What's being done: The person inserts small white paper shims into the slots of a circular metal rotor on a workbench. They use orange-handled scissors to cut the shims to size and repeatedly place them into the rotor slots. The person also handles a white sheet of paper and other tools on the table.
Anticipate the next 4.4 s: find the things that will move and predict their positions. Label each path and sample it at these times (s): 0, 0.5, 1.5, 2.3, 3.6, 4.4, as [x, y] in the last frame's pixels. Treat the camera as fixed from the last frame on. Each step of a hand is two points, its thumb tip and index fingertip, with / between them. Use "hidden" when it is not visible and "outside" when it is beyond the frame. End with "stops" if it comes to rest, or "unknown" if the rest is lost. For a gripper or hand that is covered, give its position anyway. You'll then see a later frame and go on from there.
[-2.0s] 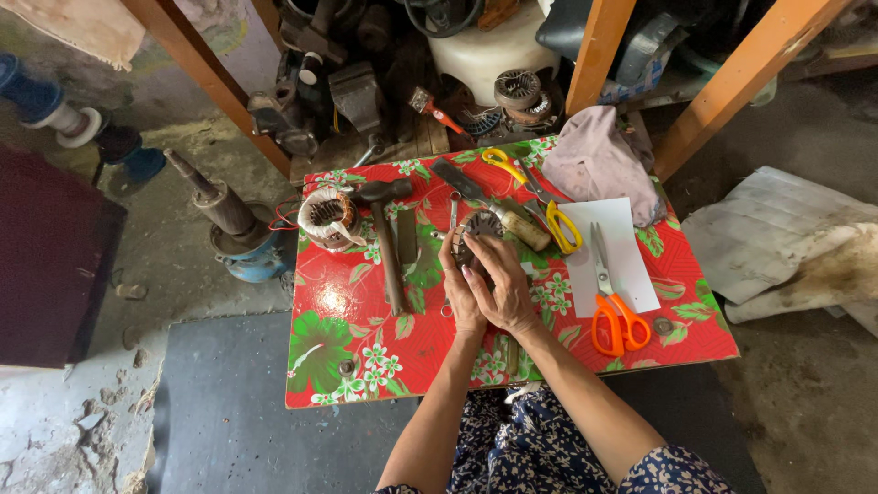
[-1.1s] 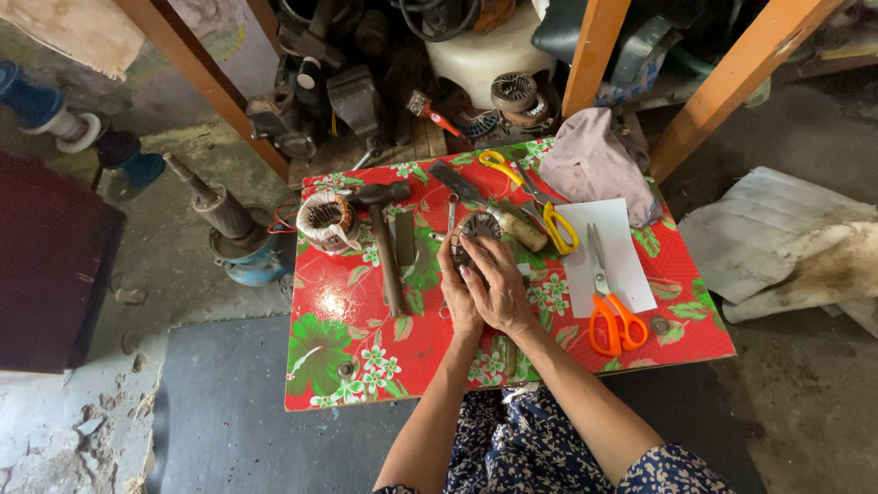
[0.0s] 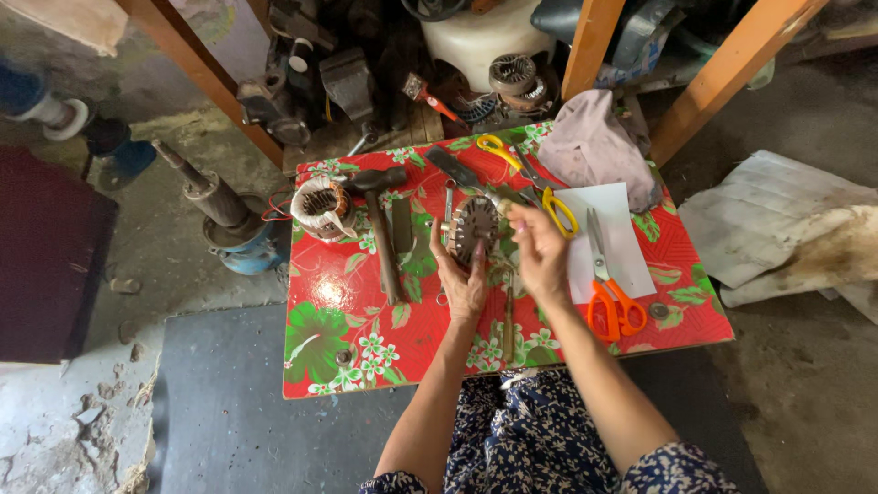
left hand: [480, 246]/[436, 221] [482, 247]/[449, 214] [478, 244]/[449, 213] [480, 248]/[469, 247] [497, 258]/[490, 247] [495, 262]/[496, 253]
right hand: [515, 225]/[510, 210] [484, 238]/[476, 215] [481, 241]/[467, 214] [533, 262]/[527, 244] [505, 243]/[507, 237] [512, 256]/[515, 241]

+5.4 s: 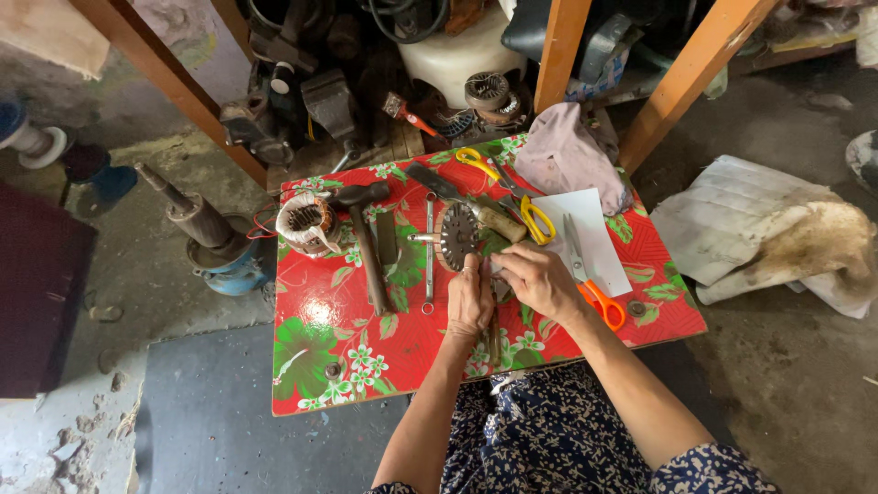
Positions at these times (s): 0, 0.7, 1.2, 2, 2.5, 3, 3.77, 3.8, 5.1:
small white paper shim: [488, 261] [487, 264] [455, 240] [444, 240] [463, 256] [457, 258] [456, 256] [456, 255] [441, 238]
left hand: [484, 270]/[482, 265] [484, 265]/[481, 269] [448, 262]/[414, 256] [454, 258]/[432, 238] [453, 262]/[449, 255] [455, 260]/[452, 263] [454, 258]/[451, 263] [454, 258]/[451, 263] [452, 260]/[429, 239]
right hand: [504, 271]/[496, 255] [503, 271]/[499, 266] [461, 238]/[461, 234] [454, 237]/[455, 235] [471, 257]/[467, 249] [467, 264]/[459, 254] [471, 268]/[463, 257] [472, 267]/[462, 256] [446, 239]/[448, 238]

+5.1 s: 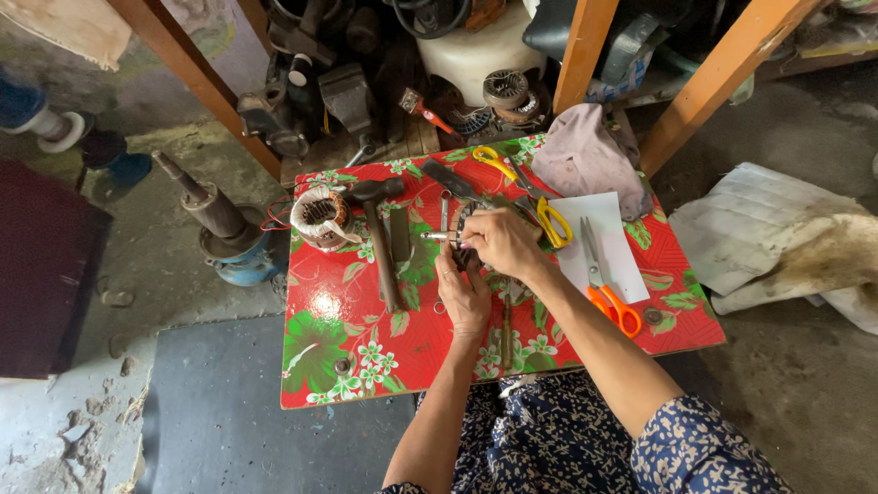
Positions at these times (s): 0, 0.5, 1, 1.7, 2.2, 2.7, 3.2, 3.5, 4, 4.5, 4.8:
left hand: [469, 260]/[447, 238] [468, 261]/[446, 239] [467, 262]/[446, 240] [468, 261]/[447, 241] [468, 262]/[449, 240] [469, 264]/[448, 240] [448, 267]/[451, 239] [450, 264]/[448, 236] [472, 262]/[447, 234] [463, 261]/[441, 234] [470, 263]/[444, 236]
right hand: [464, 238]/[466, 238] [459, 240]/[466, 237] [461, 244]/[463, 237] [465, 249]/[473, 231] [467, 284]/[471, 236] stops

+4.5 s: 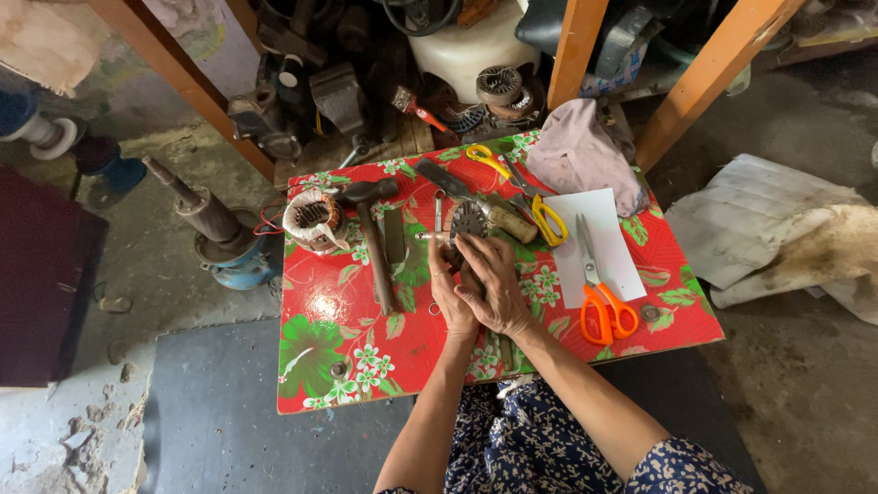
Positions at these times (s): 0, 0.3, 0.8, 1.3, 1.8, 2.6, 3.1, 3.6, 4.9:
small white paper shim: hidden hidden hidden hidden hidden [505, 275] [506, 293] [505, 294] [493, 291]
left hand: [456, 260]/[433, 234] [463, 262]/[436, 236] [462, 261]/[442, 240] [463, 261]/[439, 236] [464, 261]/[437, 233] [458, 269]/[436, 242] [466, 262]/[434, 239] [491, 300]/[474, 283] [484, 285]/[489, 294]
right hand: [453, 290]/[462, 236] [452, 288]/[462, 237] [454, 288]/[463, 239] [450, 285]/[458, 237] [452, 286]/[459, 237] [513, 277]/[515, 271] [510, 307]/[510, 284] [507, 296]/[516, 288] [502, 297]/[497, 282]

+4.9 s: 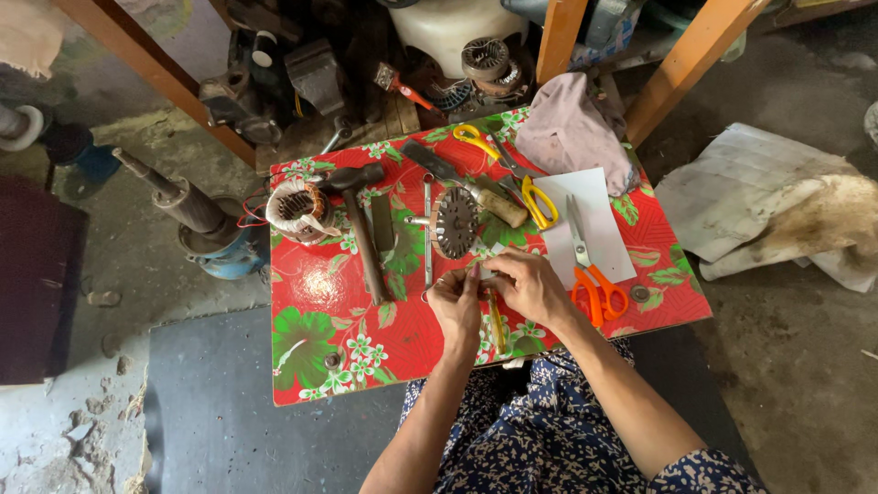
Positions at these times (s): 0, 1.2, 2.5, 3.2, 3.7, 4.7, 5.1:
round slotted metal rotor: [454, 222] [452, 215] [447, 208] [450, 206] stops
small white paper shim: [484, 273] [498, 244] [438, 210] hidden hidden hidden hidden
left hand: [475, 267]/[480, 276] [459, 241]/[450, 247] [451, 235]/[443, 228] [461, 237]/[442, 229] [456, 236]/[445, 229] [460, 233]/[430, 212] [459, 233]/[428, 211]
right hand: [493, 279]/[487, 264] [506, 246]/[505, 243] [455, 209]/[450, 208] [452, 213]/[446, 209] [451, 212]/[447, 205] [448, 242]/[453, 208] [449, 243]/[451, 205]

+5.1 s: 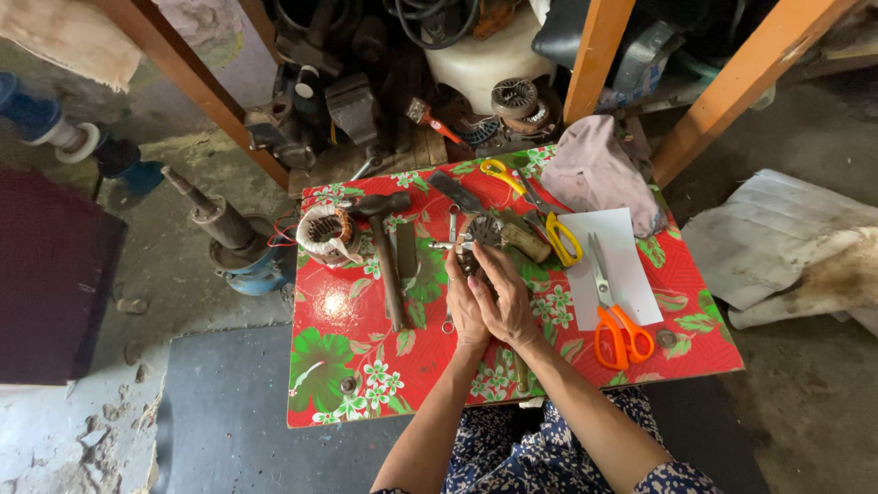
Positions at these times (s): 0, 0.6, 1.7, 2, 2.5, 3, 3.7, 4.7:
left hand: [482, 269]/[453, 246] [472, 271]/[451, 245] [473, 269]/[449, 244] [472, 270]/[451, 245] [474, 271]/[445, 244] [473, 271]/[449, 240] [479, 271]/[448, 238] [463, 272]/[458, 260]
right hand: [472, 279]/[476, 243] [469, 277]/[471, 244] [469, 277]/[469, 247] [471, 278]/[469, 246] [476, 277]/[477, 246] [475, 278]/[473, 248] [482, 274]/[477, 249] [524, 293]/[533, 281]

